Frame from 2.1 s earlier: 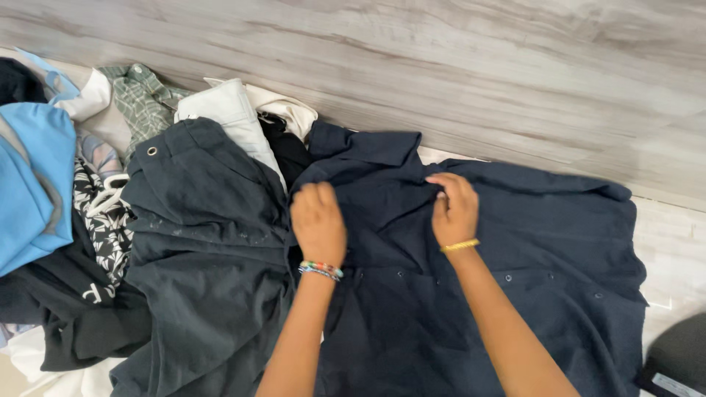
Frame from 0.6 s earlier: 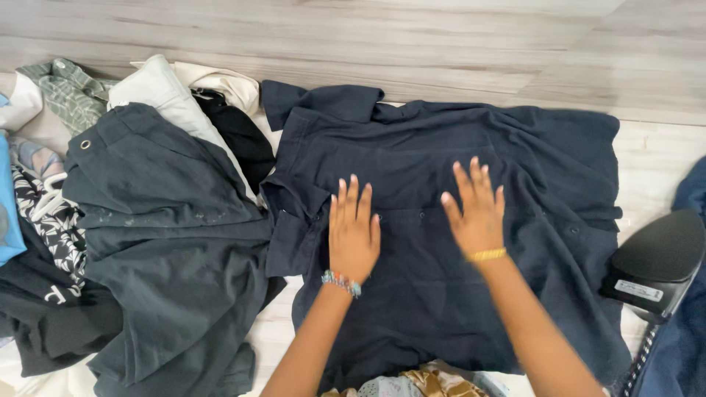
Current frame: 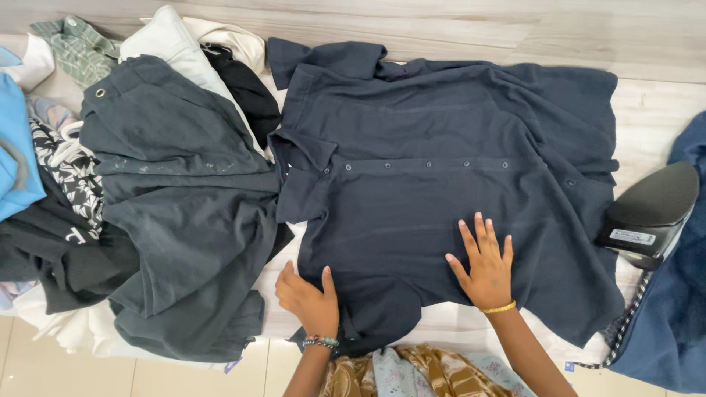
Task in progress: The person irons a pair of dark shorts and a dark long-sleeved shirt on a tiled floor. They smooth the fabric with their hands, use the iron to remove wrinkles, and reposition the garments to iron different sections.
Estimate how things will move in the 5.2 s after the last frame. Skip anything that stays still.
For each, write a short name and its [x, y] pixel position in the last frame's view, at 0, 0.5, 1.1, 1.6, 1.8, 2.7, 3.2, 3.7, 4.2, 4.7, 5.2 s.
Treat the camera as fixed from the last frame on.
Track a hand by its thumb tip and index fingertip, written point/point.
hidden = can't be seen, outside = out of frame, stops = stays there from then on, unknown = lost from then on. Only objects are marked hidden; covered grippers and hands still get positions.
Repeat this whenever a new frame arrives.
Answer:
navy button-up shirt: [441, 182] [450, 190] [445, 199] [445, 199] [445, 199] [445, 199] [445, 199] [445, 199] [445, 199] [455, 199] [448, 194]
grey and black clothes iron: [651, 213] [651, 213] [651, 213] [641, 215] [658, 228] [519, 271] [587, 276] [604, 296] [438, 277] [386, 263] [385, 239]
left hand: [330, 264]/[307, 254] [357, 268]/[347, 243] [348, 346]/[365, 325] [359, 327]/[368, 317] [360, 321]/[361, 320] [409, 318]/[396, 264] [426, 296]/[413, 258] [456, 284]/[450, 242] [354, 315]/[325, 291] [324, 281]/[323, 260] [290, 204]/[280, 212]
right hand: [447, 252]/[460, 219] [524, 278]/[543, 254] [610, 296]/[617, 275] [651, 242]/[666, 242] [658, 239]/[669, 239] [520, 255]/[530, 227] [583, 261]/[600, 237] [604, 274]/[621, 249] [434, 279]/[415, 256] [372, 265]/[350, 246] [372, 237]/[359, 211]

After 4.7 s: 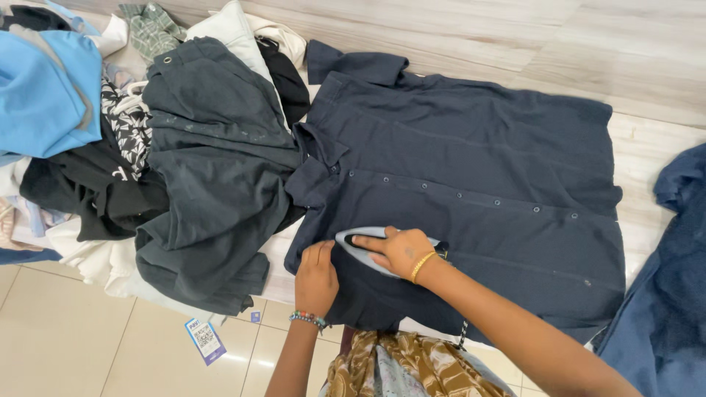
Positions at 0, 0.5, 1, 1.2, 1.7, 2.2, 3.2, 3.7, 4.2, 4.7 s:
grey and black clothes iron: [386, 251] [388, 230] [361, 238] [387, 244] [527, 255] [396, 166] [466, 189] [483, 173] [539, 184] [468, 180]
left hand: [329, 260]/[331, 241] [308, 190]/[298, 196] [302, 203]/[288, 198] [313, 244]/[290, 238] [317, 238]/[306, 224] [338, 152]/[332, 125] [390, 195]/[391, 172] [402, 149]/[393, 117] [407, 167]/[399, 135] [432, 164]/[429, 134]
right hand: [374, 251]/[356, 231] [377, 226]/[368, 201] [347, 249]/[329, 229] [375, 249]/[364, 224] [517, 253]/[519, 222] [389, 169]/[373, 151] [459, 189]/[452, 164] [472, 164]/[474, 139] [543, 168]/[559, 150] [469, 166]/[473, 141]

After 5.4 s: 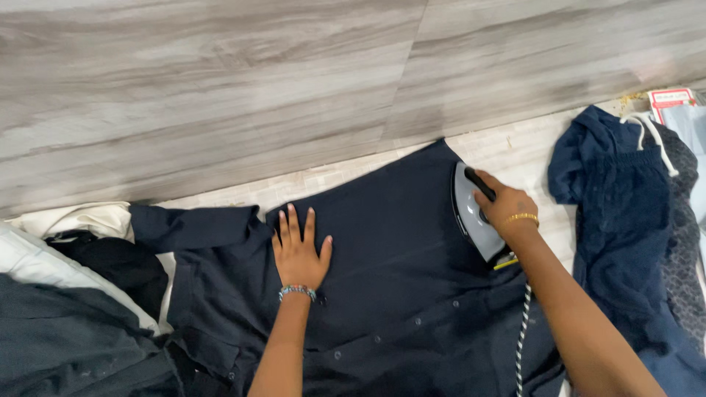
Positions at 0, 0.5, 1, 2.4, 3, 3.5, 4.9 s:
grey and black clothes iron: [482, 214] [458, 241] [487, 277] [485, 338] [390, 333] [466, 351] [386, 311]
left hand: [327, 237]/[309, 209] [390, 277]/[360, 242] [385, 233]/[362, 200] [389, 365]/[359, 322] [348, 366]/[317, 330] [391, 375]/[360, 336] [309, 334]/[291, 305]
right hand: [473, 198]/[475, 173] [448, 228]/[447, 202] [477, 266]/[474, 235] [477, 319]/[480, 287] [382, 325]/[376, 293] [463, 339]/[459, 305] [374, 306]/[361, 279]

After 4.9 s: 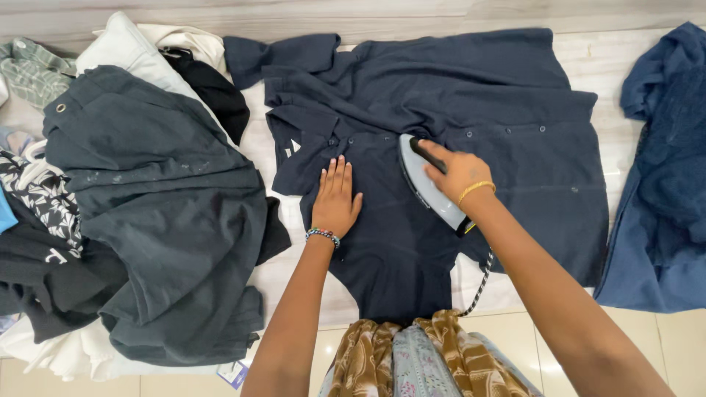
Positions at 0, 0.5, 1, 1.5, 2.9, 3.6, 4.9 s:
grey and black clothes iron: [434, 182] [383, 225] [460, 221] [438, 223] [447, 219] [544, 213] [381, 99]
left hand: [356, 196]/[346, 166] [315, 230]/[310, 200] [381, 208]/[367, 179] [374, 210]/[360, 180] [384, 259]/[367, 226] [349, 200]/[332, 170] [297, 144]/[276, 115]
right hand: [424, 176]/[416, 150] [374, 219]/[361, 194] [452, 207]/[450, 180] [430, 227]/[422, 201] [426, 230]/[413, 205] [541, 201]/[552, 176] [377, 126]/[356, 111]

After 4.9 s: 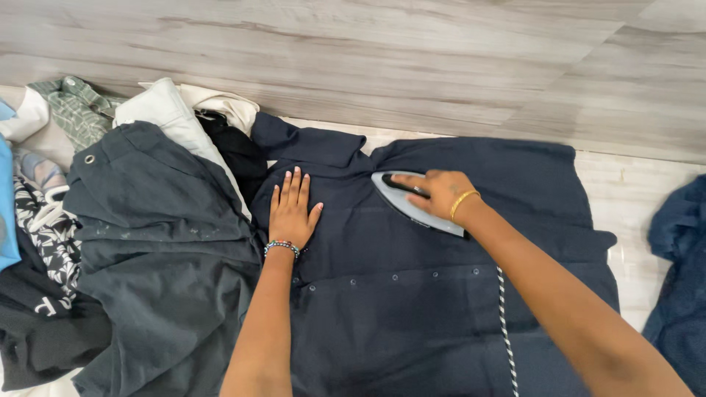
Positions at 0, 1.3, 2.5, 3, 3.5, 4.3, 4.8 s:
navy button-up shirt: [436, 276] [436, 276] [462, 273] [430, 262] [430, 261] [425, 259] [468, 286]
grey and black clothes iron: [419, 202] [597, 226] [668, 256] [668, 256] [620, 264] [665, 252] [665, 252]
left hand: [320, 205]/[305, 175] [335, 238]/[320, 208] [392, 272]/[406, 261] [471, 285]/[468, 251] [494, 329]/[511, 299] [459, 287]/[468, 281] [517, 327]/[527, 284]
right hand: [405, 205]/[387, 187] [583, 211]/[594, 189] [514, 280]/[512, 246] [467, 305]/[470, 270] [610, 295]/[618, 296] [464, 344]/[462, 335] [497, 325]/[491, 309]

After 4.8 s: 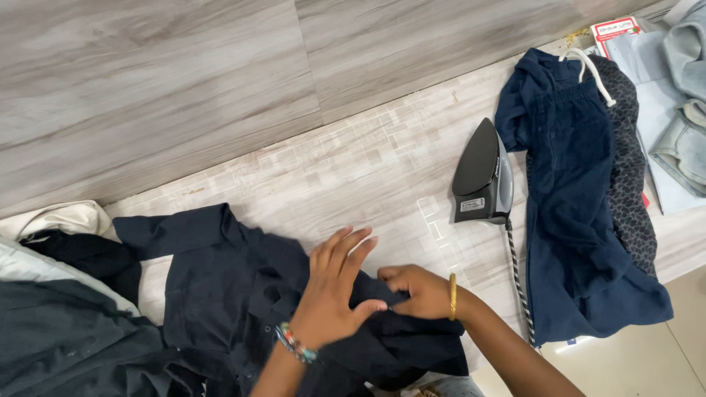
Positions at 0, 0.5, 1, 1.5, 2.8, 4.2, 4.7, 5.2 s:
navy button-up shirt: [281, 314] [307, 317] [346, 267] [310, 289] hidden [321, 308] [278, 229] [338, 361]
left hand: [385, 309]/[380, 262] [352, 280]/[360, 265] [201, 202]/[200, 188] [181, 378]/[177, 327] unknown
right hand: [396, 301]/[386, 288] [412, 284]/[405, 246] [446, 133]/[450, 117] [447, 382]/[420, 343] [412, 260]/[404, 260] [428, 168]/[428, 158] [486, 255]/[481, 242] [540, 297]/[535, 286]

